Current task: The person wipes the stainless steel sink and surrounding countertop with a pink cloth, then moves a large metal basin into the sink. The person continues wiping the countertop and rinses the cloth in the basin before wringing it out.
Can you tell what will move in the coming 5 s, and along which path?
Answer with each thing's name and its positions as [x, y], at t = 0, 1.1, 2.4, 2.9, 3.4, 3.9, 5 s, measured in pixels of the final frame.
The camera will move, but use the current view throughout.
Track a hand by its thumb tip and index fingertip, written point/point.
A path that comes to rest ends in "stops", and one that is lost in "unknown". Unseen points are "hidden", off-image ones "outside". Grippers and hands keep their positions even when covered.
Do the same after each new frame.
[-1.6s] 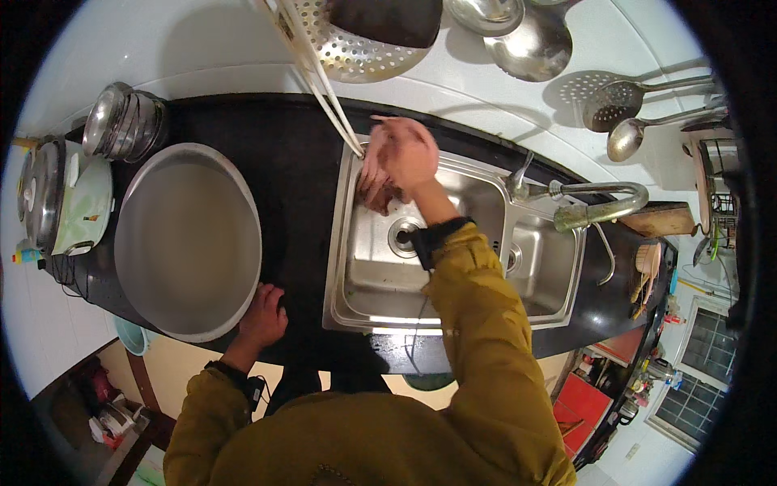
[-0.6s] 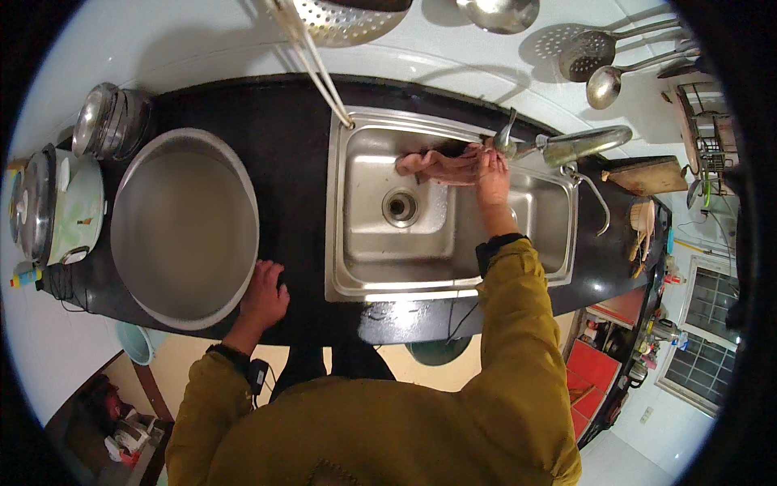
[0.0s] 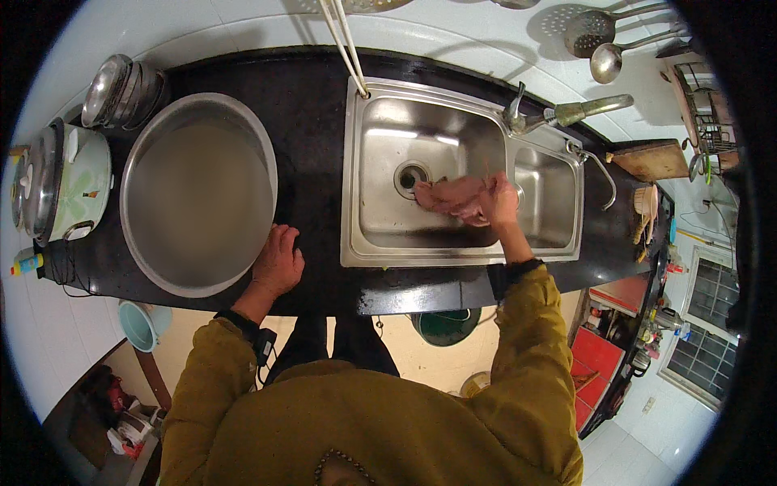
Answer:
pink cloth: [461, 198] [386, 217] [380, 238] [414, 267] [362, 262] [451, 291] [462, 261]
left hand: [297, 253]/[294, 230] [293, 266]/[290, 242] [293, 256]/[290, 234] [296, 248]/[293, 228] [294, 238]/[293, 219] [289, 238]/[289, 219] [289, 244]/[287, 225]
right hand: [483, 190]/[489, 181] [391, 213]/[383, 209] [380, 239]/[361, 231] [426, 274]/[422, 241] [343, 278]/[355, 240] [477, 303]/[485, 278] [472, 249]/[480, 238]

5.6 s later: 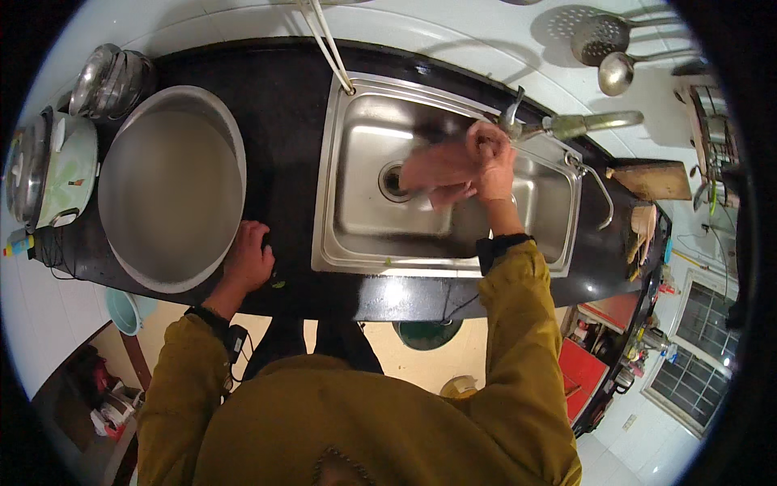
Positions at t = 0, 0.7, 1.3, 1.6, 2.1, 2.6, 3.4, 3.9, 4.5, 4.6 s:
pink cloth: [452, 165] [444, 156] [456, 170] [443, 173] [436, 139] [357, 140] [355, 192] [419, 169] [368, 212] [381, 211]
right hand: [478, 154]/[481, 138] [452, 160]/[444, 141] [470, 151]/[470, 129] [444, 168]/[444, 153] [463, 119]/[457, 114] [356, 150]/[346, 138] [349, 177]/[349, 151] [429, 158]/[425, 141] [382, 221]/[385, 227] [436, 228]/[429, 222]

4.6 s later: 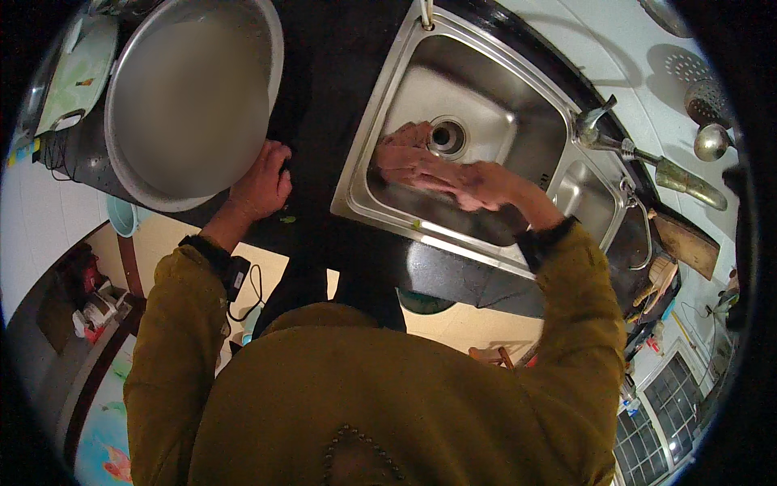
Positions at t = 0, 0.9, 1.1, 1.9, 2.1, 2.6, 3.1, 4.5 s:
pink cloth: [419, 164] [384, 182] [387, 190] [348, 181] [385, 159] [403, 75] [387, 86] [495, 109]
right hand: [472, 201]/[466, 192] [369, 217]/[360, 198] [408, 215]/[403, 177] [350, 199]/[345, 175] [409, 165]/[408, 136] [399, 69]/[395, 45] [389, 36]/[393, 15] [545, 102]/[563, 93]

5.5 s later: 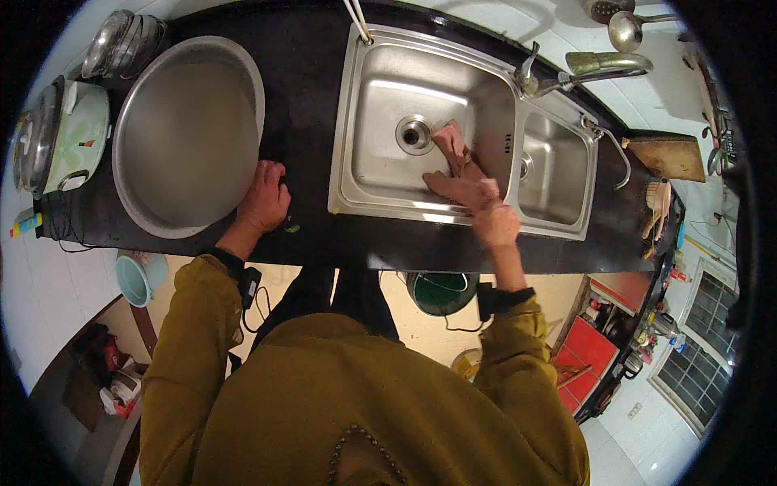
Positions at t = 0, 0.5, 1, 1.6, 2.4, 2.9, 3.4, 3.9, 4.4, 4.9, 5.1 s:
pink cloth: [465, 179] [443, 157] [398, 116] [401, 88] [466, 110] [453, 192] [447, 162] [380, 184] [351, 179] [343, 173] [302, 173]
left hand: [282, 187]/[281, 171] [282, 195]/[280, 176] [281, 207]/[280, 186] [285, 205]/[282, 185] [278, 204]/[276, 185] [282, 197]/[279, 179] [280, 200]/[280, 181] [285, 195]/[281, 178] [285, 190]/[285, 173] [289, 184]/[286, 169] [295, 189]/[294, 167]
right hand: [480, 206]/[484, 191] [479, 143]/[485, 139] [393, 114]/[392, 100] [426, 64]/[421, 58] [470, 112]/[461, 98] [429, 201]/[418, 198] [427, 145]/[425, 140] [363, 168]/[350, 166] [397, 175]/[359, 148] [335, 205]/[336, 170] [306, 184]/[308, 150]

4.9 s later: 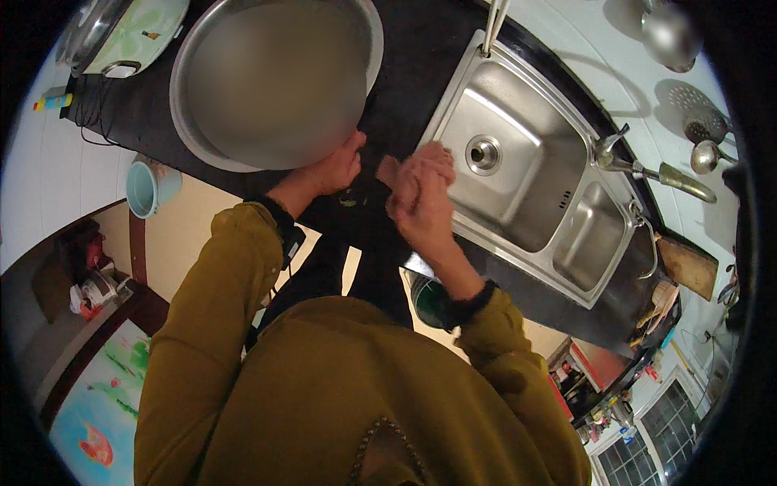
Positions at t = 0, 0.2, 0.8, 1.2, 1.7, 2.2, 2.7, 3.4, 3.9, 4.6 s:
pink cloth: [419, 169] [390, 156] [393, 197] [458, 222] [510, 86] [559, 136] [549, 154] [529, 232] [442, 201] [414, 192]
left hand: [355, 155]/[358, 139] [358, 162]/[364, 140] [354, 155]/[357, 141] [352, 157]/[354, 142] [345, 164]/[348, 148] [338, 166]/[343, 148] [338, 164]/[343, 148] [342, 151]/[346, 137] [342, 147]/[347, 134] [342, 154]/[347, 140]
right hand: [398, 195]/[415, 163] [388, 168]/[407, 136] [403, 218]/[398, 197] [482, 238]/[480, 207] [529, 77]/[549, 55] [559, 136]/[587, 121] [550, 166]/[577, 152] [517, 228]/[537, 222] [443, 208]/[460, 195] [386, 226]/[425, 191]

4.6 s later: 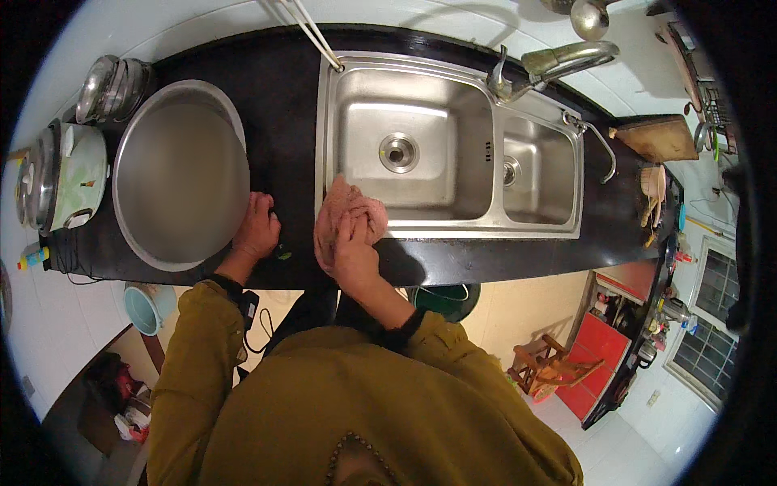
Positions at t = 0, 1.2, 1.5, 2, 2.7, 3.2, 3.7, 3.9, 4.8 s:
pink cloth: [345, 219] [424, 123] [386, 119] [375, 155] [426, 164] [365, 178] [339, 226] [340, 223] [315, 146]
left hand: [272, 216]/[269, 203] [274, 233]/[271, 216] [275, 232]/[271, 213] [269, 227]/[266, 211] [270, 229]/[267, 212] [273, 224]/[270, 209] [294, 226]/[285, 185] [318, 240]/[306, 184] [278, 297]/[285, 286]
right hand: [336, 259]/[353, 214] [408, 112]/[410, 109] [341, 127]/[346, 111] [353, 177]/[344, 171] [424, 211]/[414, 207] [360, 204]/[356, 200] [380, 252]/[348, 240] [383, 263]/[349, 230] [315, 165]/[316, 133]

